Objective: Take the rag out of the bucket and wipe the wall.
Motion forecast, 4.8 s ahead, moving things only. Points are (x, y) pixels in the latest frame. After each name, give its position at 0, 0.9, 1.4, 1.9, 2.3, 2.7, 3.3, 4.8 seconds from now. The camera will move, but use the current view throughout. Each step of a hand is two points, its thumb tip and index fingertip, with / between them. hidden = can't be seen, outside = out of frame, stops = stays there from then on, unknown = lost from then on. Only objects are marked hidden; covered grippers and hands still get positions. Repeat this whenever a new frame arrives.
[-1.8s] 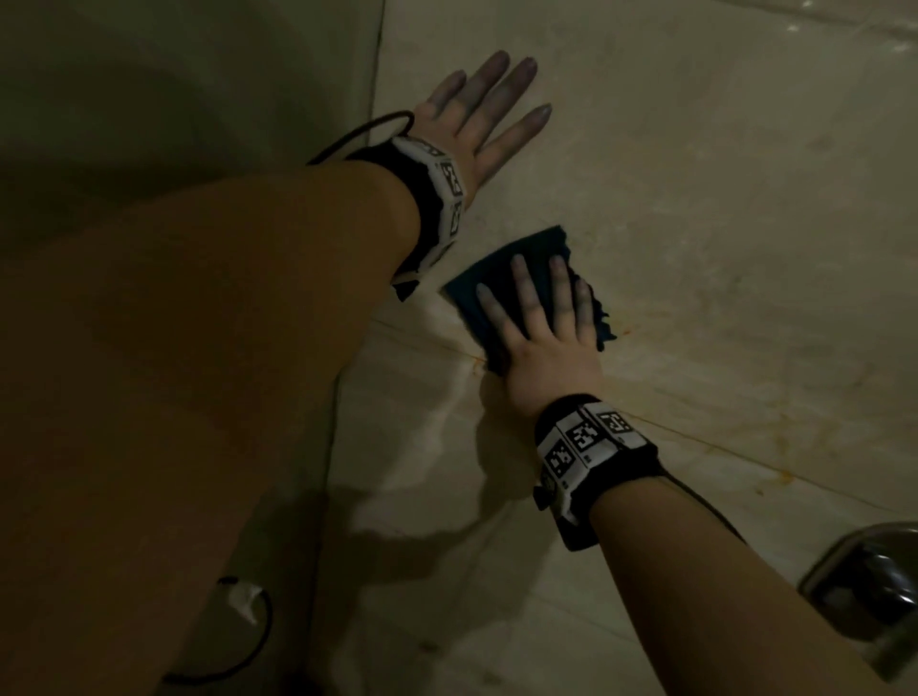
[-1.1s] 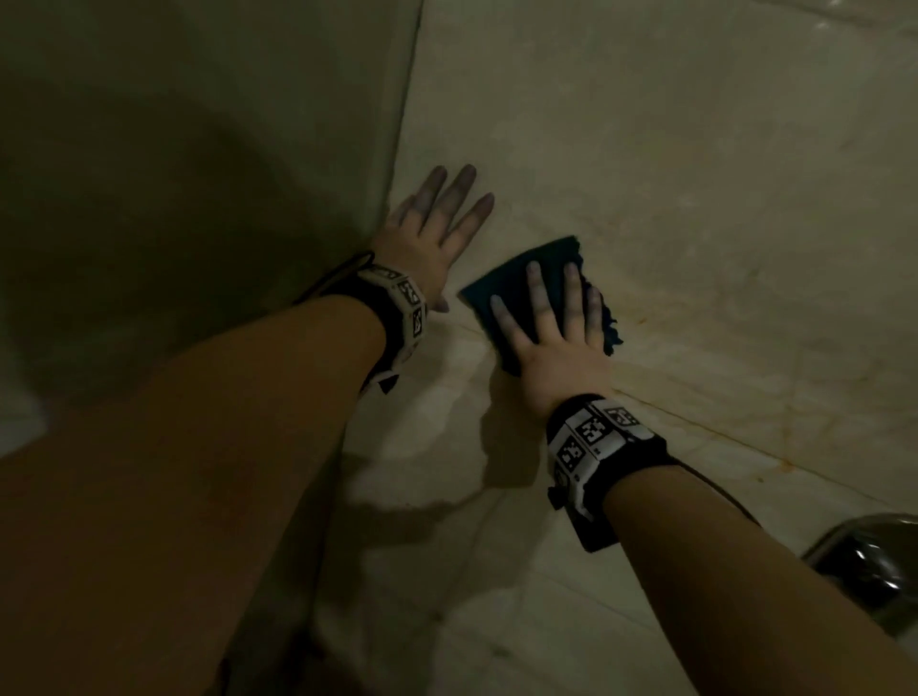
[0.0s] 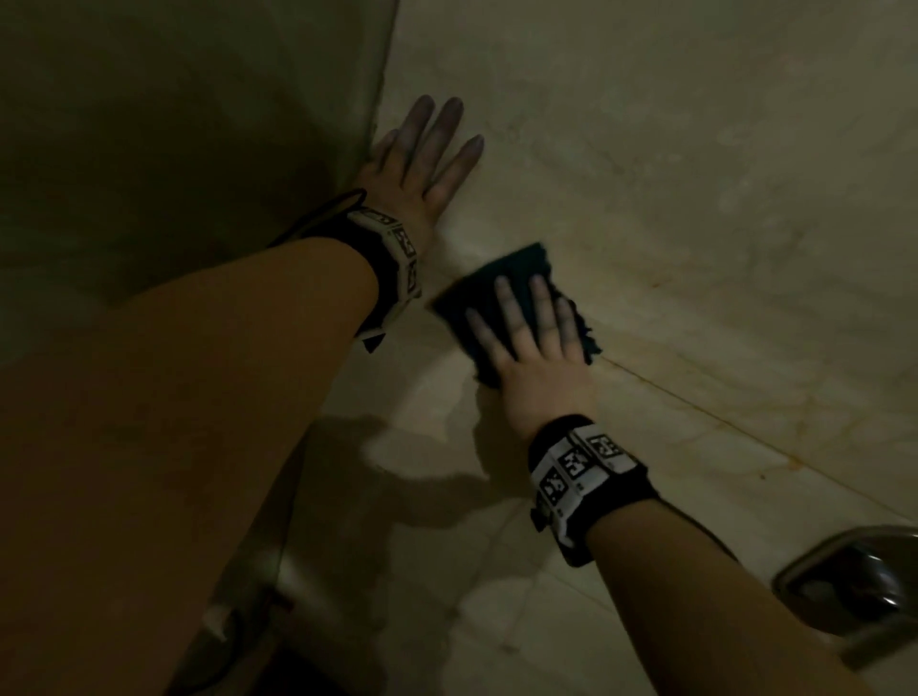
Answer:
dark teal rag: (516, 311) (616, 372) (714, 314) (732, 368) (820, 343) (874, 328) (794, 258) outside
left hand: (414, 249)/(467, 131) (494, 344)/(492, 228) (600, 341)/(597, 219) (594, 359)/(605, 229) (647, 356)/(677, 237) (665, 358)/(696, 240) (576, 336)/(596, 229) (713, 417)/(789, 338)
right hand: (492, 359)/(468, 293) (572, 404)/(603, 337) (651, 349)/(697, 282) (668, 380)/(724, 331) (740, 355)/(832, 305) (787, 345)/(883, 290) (706, 287)/(774, 215) (835, 425)/outside

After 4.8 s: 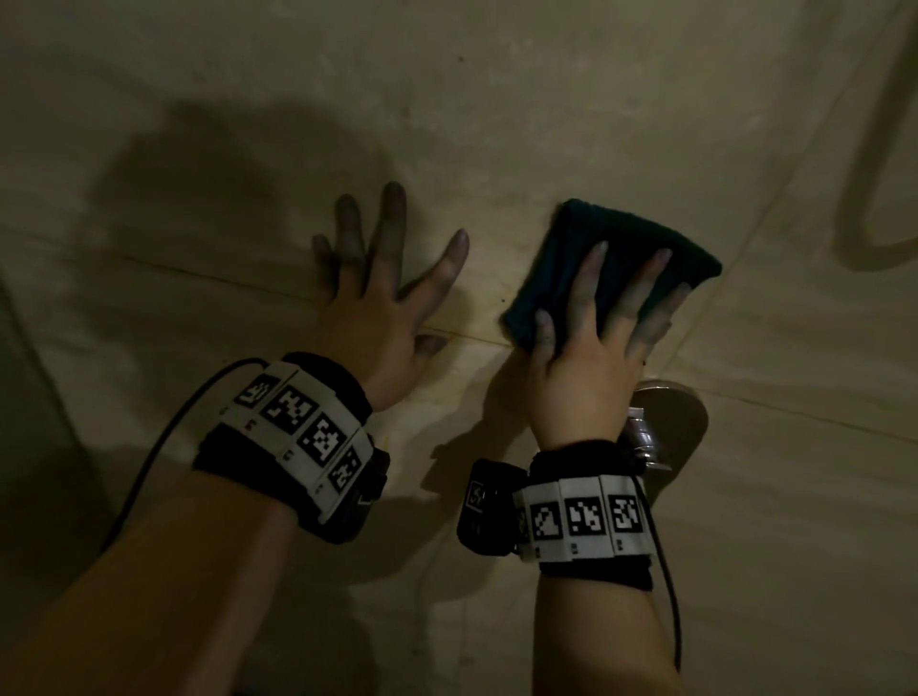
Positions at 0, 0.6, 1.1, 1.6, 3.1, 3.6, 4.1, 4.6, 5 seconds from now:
dark teal rag: (605, 277) (611, 266) (566, 335) (567, 283) (460, 347) (425, 414) (371, 337) (360, 377) (251, 340)
left hand: (447, 331)/(462, 227) (435, 345)/(447, 242) (418, 384)/(427, 283) (383, 375)/(382, 269) (322, 418)/(298, 319) (320, 436)/(283, 343) (292, 415)/(226, 326) (257, 430)/(202, 340) (183, 418)/(124, 334)
right hand: (544, 305)/(599, 245) (543, 295)/(598, 233) (507, 356)/(561, 301) (501, 312)/(552, 255) (409, 374)/(437, 323) (385, 443)/(394, 391) (339, 373)/(334, 311) (357, 421)/(315, 357) (248, 391)/(191, 320)

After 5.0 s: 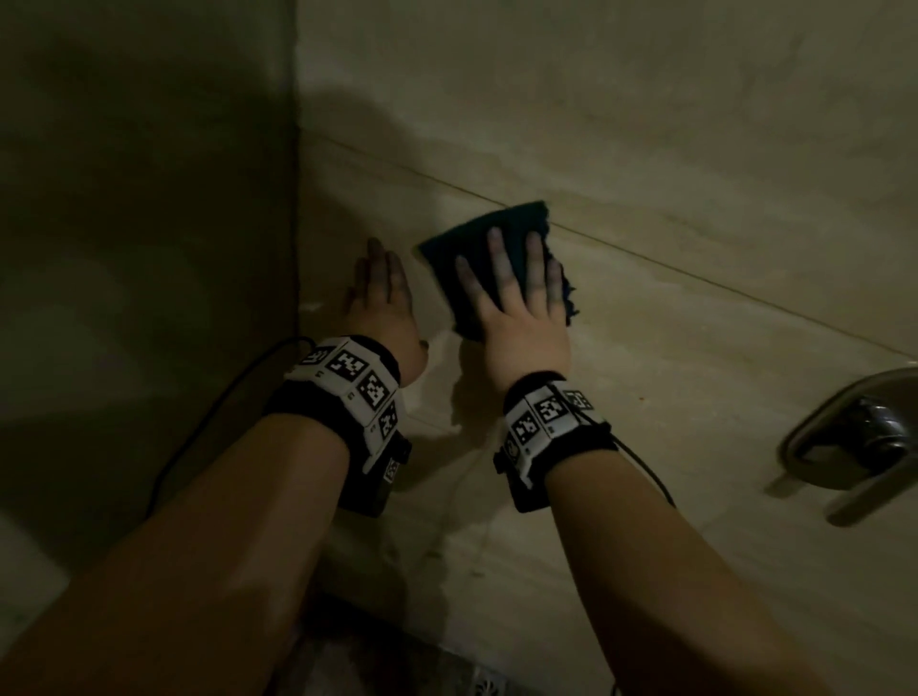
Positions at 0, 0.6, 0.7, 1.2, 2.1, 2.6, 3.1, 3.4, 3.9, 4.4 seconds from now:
dark teal rag: (502, 270) (563, 303) (534, 280) (518, 295) (654, 321) (717, 310) (703, 281) (586, 267) (553, 193) (458, 241)
left hand: (425, 334)/(387, 249) (439, 322)/(418, 237) (431, 335)/(410, 258) (439, 327)/(417, 225) (540, 335)/(489, 244) (580, 375)/(596, 292) (524, 335)/(497, 239) (487, 338)/(469, 249) (454, 316)/(413, 221) (387, 317)/(339, 230)
right hand: (484, 318)/(459, 242) (546, 349)/(528, 280) (512, 326)/(489, 254) (508, 337)/(476, 274) (653, 368)/(619, 320) (680, 355)/(695, 291) (642, 314)/(682, 243) (557, 320)/(557, 232) (526, 249)/(516, 154) (448, 297)/(402, 233)

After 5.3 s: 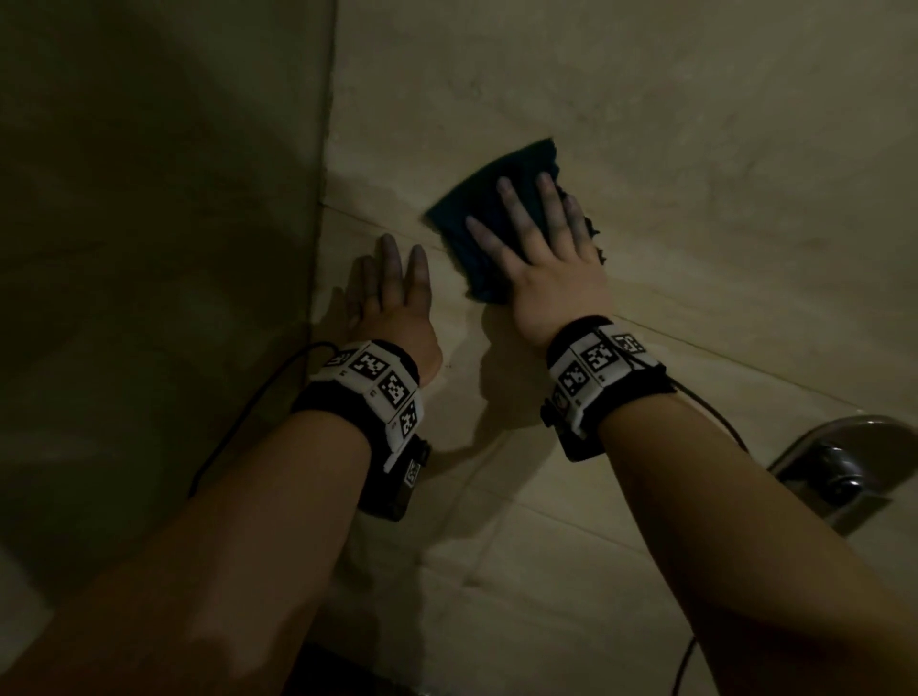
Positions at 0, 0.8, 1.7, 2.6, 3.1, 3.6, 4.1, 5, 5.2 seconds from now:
dark teal rag: (516, 221) (447, 339) (592, 316) (573, 415) (587, 427) (590, 476) (671, 465) (692, 405) (716, 379)
left hand: (421, 333)/(415, 246) (372, 370)/(338, 295) (468, 365)/(447, 287) (531, 397)/(523, 354) (555, 391)/(548, 371) (579, 422)/(592, 416) (654, 426)/(671, 417) (596, 370)/(593, 279) (589, 379)/(560, 280)
right hand: (507, 268)/(469, 205) (460, 375)/(410, 360) (611, 363)/(568, 334) (592, 437)/(590, 386) (604, 461)/(601, 423) (636, 487)/(639, 478) (704, 498)/(735, 490) (646, 427)/(685, 385) (667, 406)/(708, 358)

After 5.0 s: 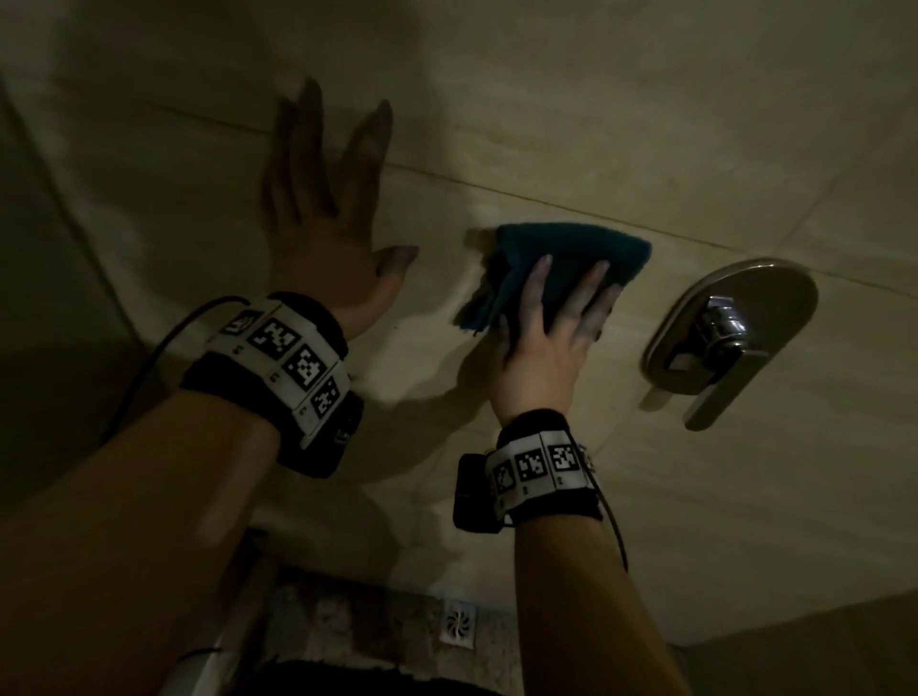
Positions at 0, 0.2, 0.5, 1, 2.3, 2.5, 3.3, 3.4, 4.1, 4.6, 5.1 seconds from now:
dark teal rag: (554, 280) (575, 241) (588, 226) (540, 294) (580, 193) (490, 282) (382, 273) (381, 290) (353, 256) (260, 63) (267, 150)
left hand: (417, 249)/(379, 121) (423, 264)/(348, 133) (405, 265)/(322, 152) (413, 279)/(337, 173) (392, 308)/(344, 201) (365, 331)/(315, 227) (293, 303)/(220, 205) (292, 305)/(215, 214) (241, 313)/(200, 216) (213, 278)/(153, 163) (190, 245)/(137, 115)
right hand: (506, 314)/(543, 256) (525, 285)/(563, 217) (536, 276)/(572, 205) (535, 348)/(524, 270) (550, 261)/(554, 164) (493, 329)/(462, 261) (385, 329)/(341, 259) (392, 344)/(345, 280) (365, 311)/(312, 245) (273, 153)/(201, 37) (279, 224)/(218, 135)

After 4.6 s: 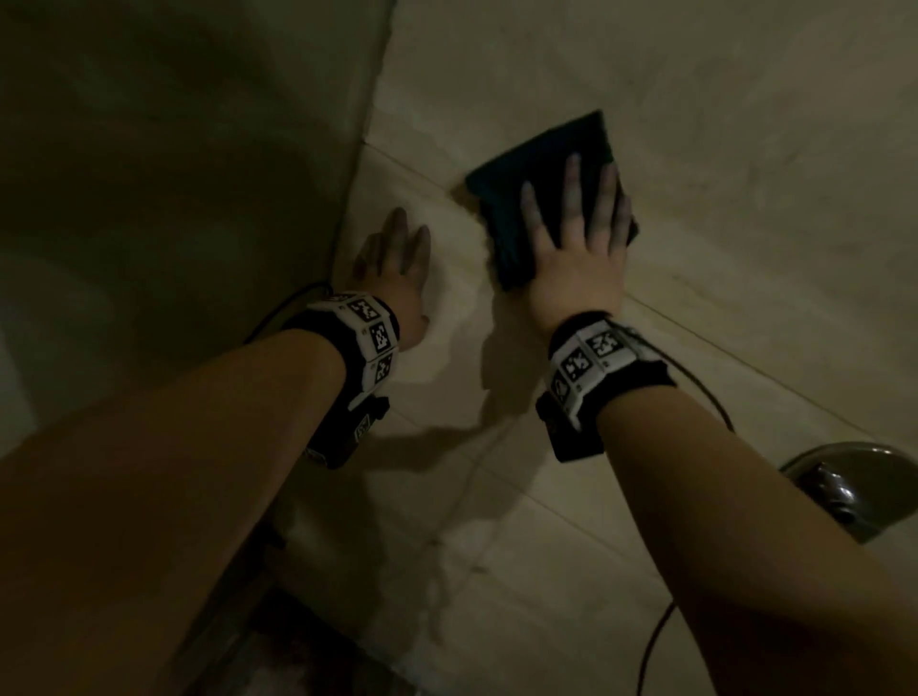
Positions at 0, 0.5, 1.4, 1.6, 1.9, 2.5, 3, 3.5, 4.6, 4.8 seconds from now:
dark teal rag: (552, 199) (522, 248) (668, 68) (627, 140) (615, 186) (681, 210) (884, 93) (780, 267) outside outside
left hand: (422, 316)/(422, 228) (421, 289)/(436, 198) (487, 212)/(512, 94) (513, 199)/(539, 71) (507, 202)/(544, 82) (589, 204)/(638, 59) (645, 215)/(716, 47) (668, 248)/(768, 93) (747, 253)/(868, 114) (740, 241)/(862, 107)
right hand: (527, 253)/(523, 175) (505, 298)/(493, 230) (632, 136)/(651, 26) (600, 203)/(605, 104) (605, 241)/(601, 153) (634, 260)/(676, 177) (805, 152)/(896, 46) (733, 299)/(795, 238) outside (908, 259)/outside

